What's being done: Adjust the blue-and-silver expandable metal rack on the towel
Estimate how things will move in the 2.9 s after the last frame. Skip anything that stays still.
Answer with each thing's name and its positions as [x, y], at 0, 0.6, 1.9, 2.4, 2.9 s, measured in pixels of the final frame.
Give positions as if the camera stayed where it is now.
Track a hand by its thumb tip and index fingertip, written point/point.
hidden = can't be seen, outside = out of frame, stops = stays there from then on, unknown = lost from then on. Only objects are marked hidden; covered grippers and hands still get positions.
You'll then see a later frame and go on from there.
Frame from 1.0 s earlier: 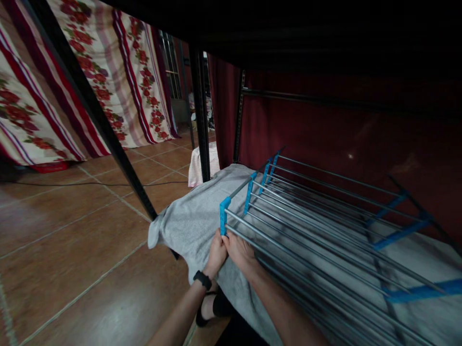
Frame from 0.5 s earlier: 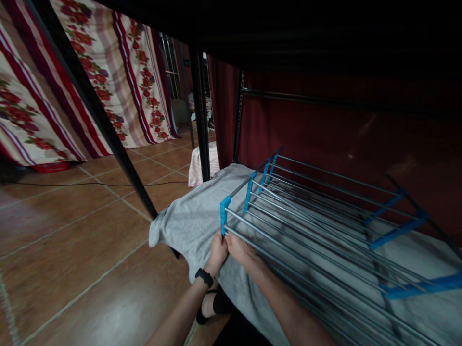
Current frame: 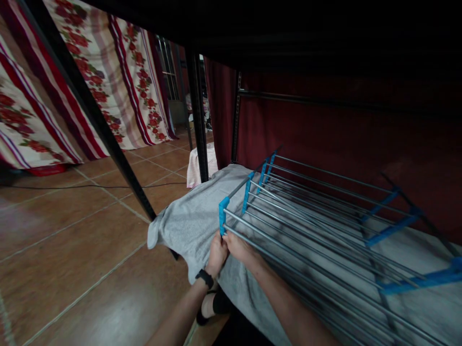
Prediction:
blue-and-silver metal rack: [307, 235] [308, 235] [312, 234] [341, 235] [324, 222]
left hand: [227, 237]/[230, 235] [223, 236]/[224, 222] [217, 211]/[228, 221] [252, 191]/[250, 186] [367, 256]/[376, 252]

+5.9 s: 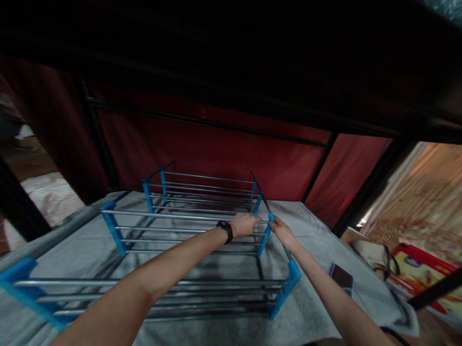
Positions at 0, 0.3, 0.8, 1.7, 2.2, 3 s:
blue-and-silver metal rack: [202, 229] [201, 232] [202, 241] [200, 237] [195, 234] [195, 233]
left hand: [257, 226]/[263, 224] [246, 226]/[259, 220] [191, 224]/[203, 206] [113, 222]/[117, 210] [116, 221]/[118, 211] [119, 206]/[126, 212]

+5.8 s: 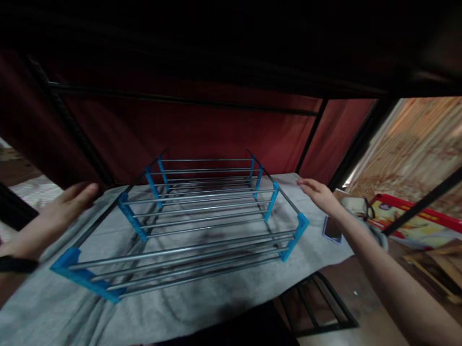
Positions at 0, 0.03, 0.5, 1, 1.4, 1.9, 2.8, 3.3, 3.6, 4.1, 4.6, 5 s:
blue-and-silver metal rack: [206, 210] [206, 210] [206, 209] [211, 207] [210, 207] [209, 207] [208, 206] [209, 206] [210, 206] [212, 215] stops
right hand: [298, 188]/[295, 186] [306, 192]/[303, 191] [288, 259]/[285, 249] [312, 221]/[299, 216] [305, 209]/[291, 213] [304, 210]/[291, 215] [304, 211]/[291, 215] [303, 211]/[290, 217] [303, 212]/[290, 217] [301, 215]/[292, 220] stops

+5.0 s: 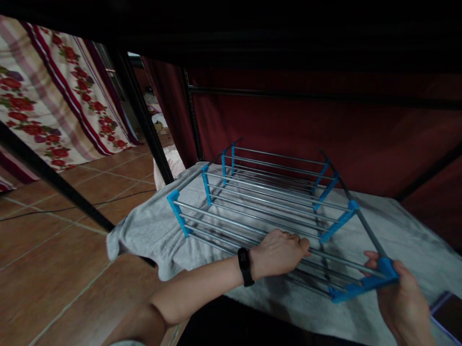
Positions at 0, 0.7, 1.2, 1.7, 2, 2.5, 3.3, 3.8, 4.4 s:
blue-and-silver metal rack: [265, 207] [264, 202] [260, 198] [259, 197] [259, 197] [260, 198] [262, 208] [262, 206] [261, 202]
left hand: [310, 256]/[302, 249] [262, 274]/[270, 265] [273, 269]/[279, 268] [273, 269]/[279, 269] [273, 269]/[279, 269] [273, 269]/[279, 269] [262, 271]/[260, 271] [263, 273]/[261, 269] [265, 269]/[265, 269]
right hand: [391, 261]/[375, 260] [369, 293]/[365, 289] [333, 301]/[333, 286] [335, 298]/[334, 287] [335, 298]/[334, 287] [335, 297]/[333, 288] [331, 301]/[335, 300] [332, 300]/[335, 299] [336, 294]/[338, 296]

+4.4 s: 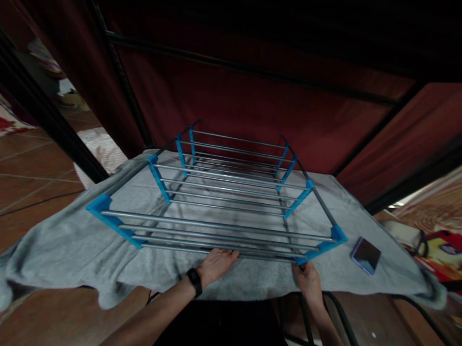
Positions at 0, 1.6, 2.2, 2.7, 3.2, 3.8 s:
right hand: [296, 264]/[297, 265] [295, 266]/[298, 263] [295, 264]/[295, 258] [296, 264]/[296, 255] [297, 265]/[295, 256] [308, 269]/[305, 256]

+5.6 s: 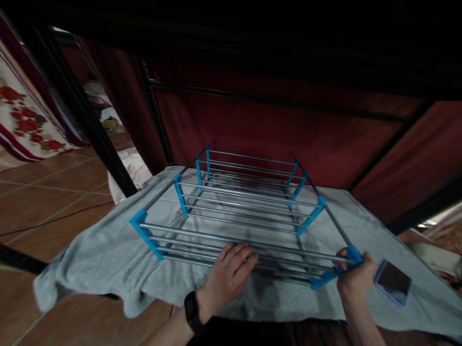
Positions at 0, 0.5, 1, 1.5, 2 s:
left hand: [246, 268]/[257, 258] [280, 251]/[278, 252] [280, 250]/[277, 249] [265, 286]/[272, 277] [265, 276]/[267, 277]
right hand: [361, 251]/[344, 254] [362, 249]/[341, 255] [358, 247]/[341, 255] [355, 261]/[333, 260] [335, 259]/[325, 267]

